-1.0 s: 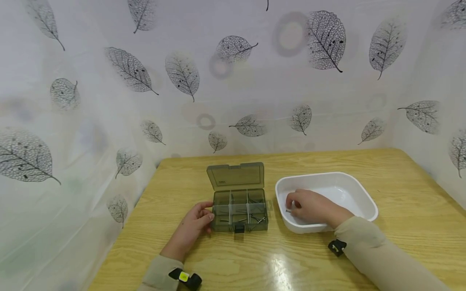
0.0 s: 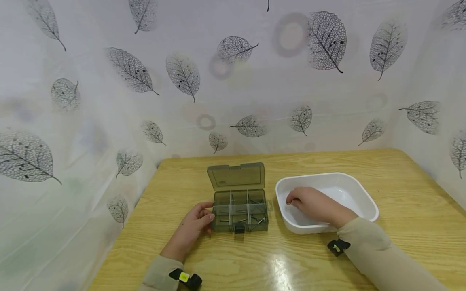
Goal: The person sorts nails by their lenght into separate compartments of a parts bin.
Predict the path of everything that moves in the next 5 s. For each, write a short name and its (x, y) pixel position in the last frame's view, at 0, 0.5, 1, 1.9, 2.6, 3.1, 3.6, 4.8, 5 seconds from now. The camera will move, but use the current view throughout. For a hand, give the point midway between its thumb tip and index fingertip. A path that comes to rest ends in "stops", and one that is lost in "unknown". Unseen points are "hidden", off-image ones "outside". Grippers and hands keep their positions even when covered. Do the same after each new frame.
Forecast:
short metal nail: hidden hidden (294, 195) (294, 195) (294, 195) (294, 195) (295, 197) (277, 196) (262, 196)
right hand: (289, 203) (273, 202) (241, 206) (227, 206) (269, 199) (298, 199) (299, 202) (276, 198) (264, 197)

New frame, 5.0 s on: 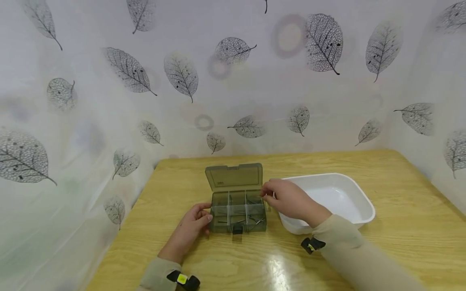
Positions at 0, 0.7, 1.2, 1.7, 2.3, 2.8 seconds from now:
translucent gray parts bin with hinged lid: (237, 200) (237, 200) (237, 200) (237, 200) (237, 204) (237, 211)
left hand: (211, 210) (211, 210) (208, 205) (205, 185) (220, 185) (233, 215)
right hand: (262, 198) (239, 198) (255, 195) (264, 173) (251, 184) (241, 214)

